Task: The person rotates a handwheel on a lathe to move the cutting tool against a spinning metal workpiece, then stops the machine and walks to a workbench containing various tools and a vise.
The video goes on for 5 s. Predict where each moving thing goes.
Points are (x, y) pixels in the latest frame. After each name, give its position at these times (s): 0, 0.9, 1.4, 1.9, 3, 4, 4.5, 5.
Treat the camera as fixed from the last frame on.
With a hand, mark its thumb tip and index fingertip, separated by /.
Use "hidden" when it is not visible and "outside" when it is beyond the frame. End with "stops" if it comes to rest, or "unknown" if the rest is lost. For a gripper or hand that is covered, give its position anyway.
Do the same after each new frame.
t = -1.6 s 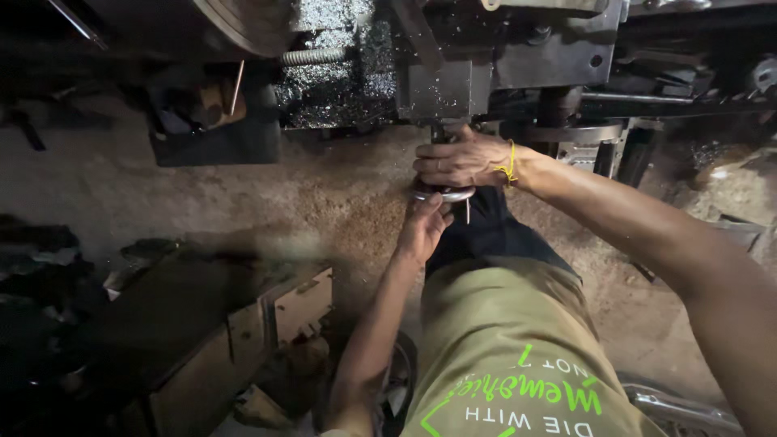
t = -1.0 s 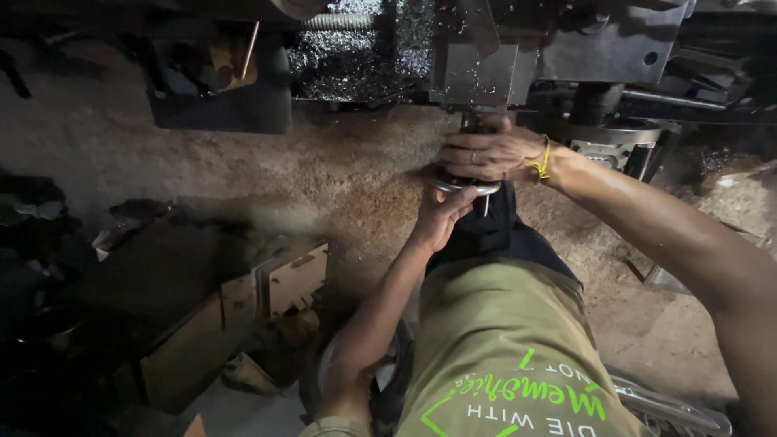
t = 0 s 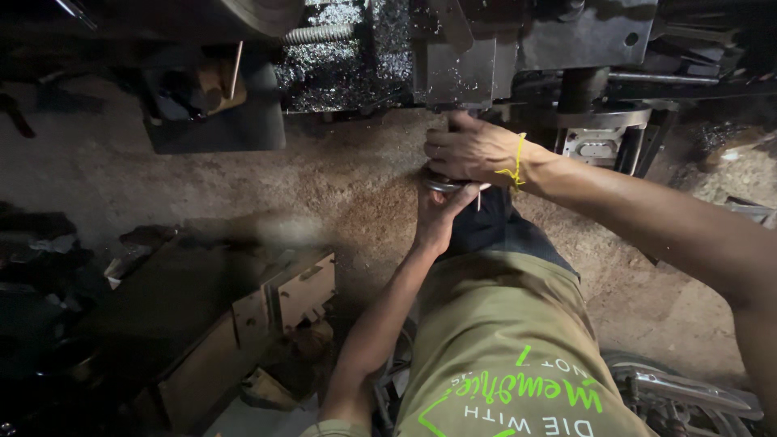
left hand: (474, 189)/(453, 162) (482, 189)/(440, 160) (485, 189)/(436, 160) (489, 187)/(431, 161) (466, 197)/(432, 161) (472, 192)/(437, 159) (484, 183)/(439, 154) (484, 188)/(430, 162)

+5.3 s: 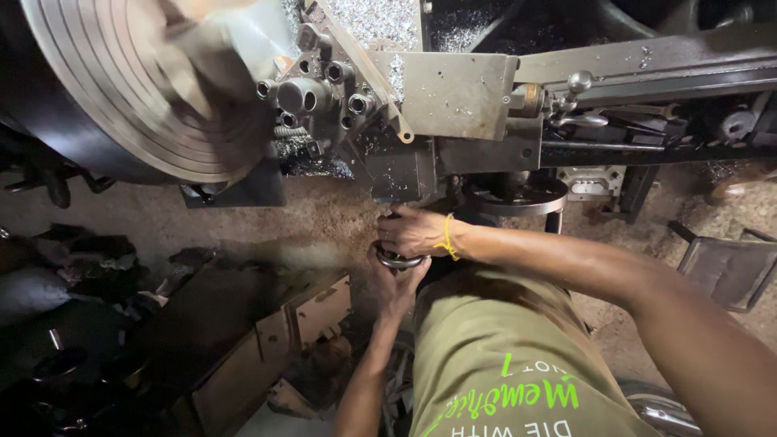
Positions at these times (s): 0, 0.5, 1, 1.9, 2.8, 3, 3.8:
right hand: (403, 246)/(391, 238) (403, 248)/(388, 241) (405, 248)/(387, 242) (408, 246)/(390, 242) (411, 246)/(391, 244) (416, 258)/(391, 245) (408, 250)/(389, 242)

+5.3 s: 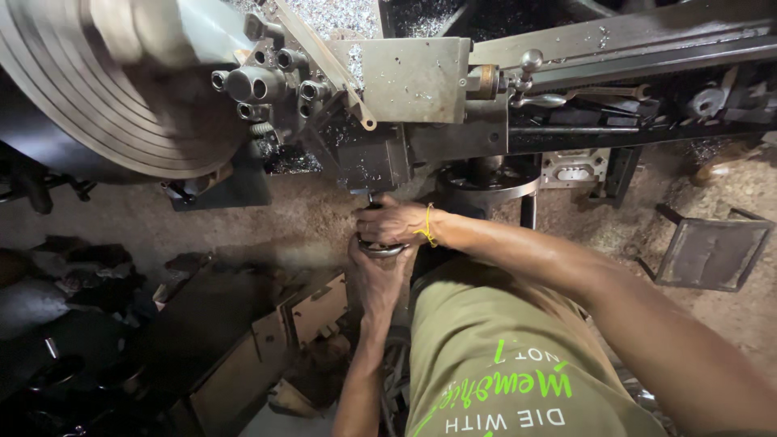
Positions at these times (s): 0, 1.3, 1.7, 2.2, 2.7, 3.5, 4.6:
left hand: (411, 251)/(353, 232) (401, 251)/(365, 222) (402, 250)/(359, 227) (406, 248)/(357, 227) (409, 248)/(354, 227) (412, 246)/(354, 232) (386, 262)/(381, 230)

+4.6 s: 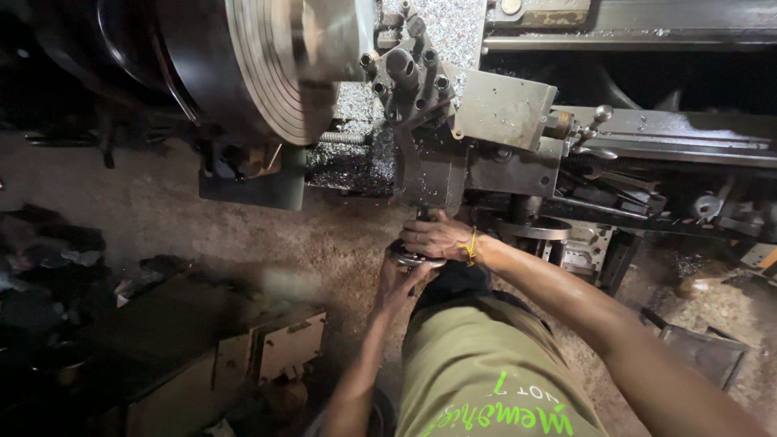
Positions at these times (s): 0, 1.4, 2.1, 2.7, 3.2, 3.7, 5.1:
left hand: (427, 267)/(420, 243) (442, 265)/(406, 245) (448, 265)/(405, 243) (448, 267)/(399, 243) (421, 267)/(405, 241) (422, 268)/(412, 239) (436, 270)/(402, 249)

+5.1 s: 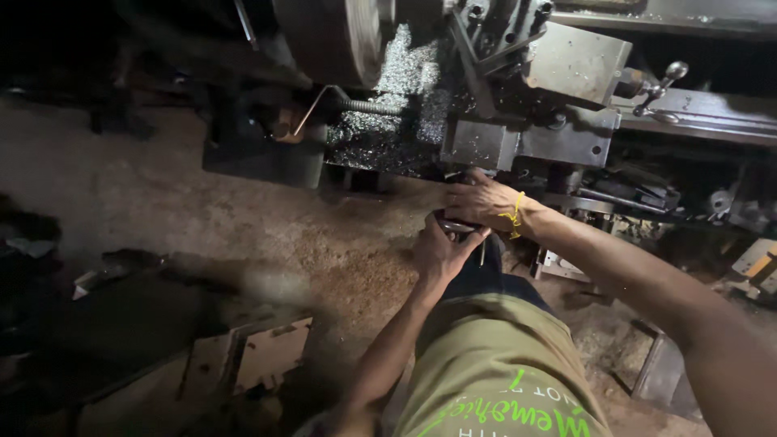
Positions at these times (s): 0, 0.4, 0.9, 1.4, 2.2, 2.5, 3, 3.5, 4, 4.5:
left hand: (487, 233)/(444, 216) (491, 230)/(443, 215) (493, 234)/(443, 212) (485, 236)/(446, 212) (458, 234)/(456, 219) (460, 235)/(451, 220) (463, 238)/(449, 221) (490, 226)/(470, 205) (490, 229)/(449, 206) (491, 232)/(446, 208)

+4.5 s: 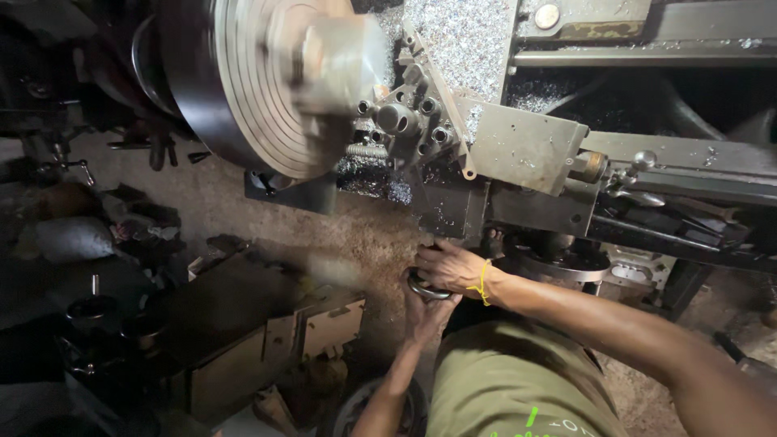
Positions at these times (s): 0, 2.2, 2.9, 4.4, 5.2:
small metal lathe handwheel: (430, 286) hidden (441, 292) (443, 295) (438, 290)
left hand: (457, 295)/(419, 265) (459, 261)/(429, 232) (470, 299)/(426, 273) (468, 303)/(428, 284) (455, 302)/(429, 266)
right hand: (439, 279)/(424, 269) (440, 288)/(422, 276) (447, 284)/(426, 276) (448, 283)/(429, 277) (455, 283)/(431, 279)

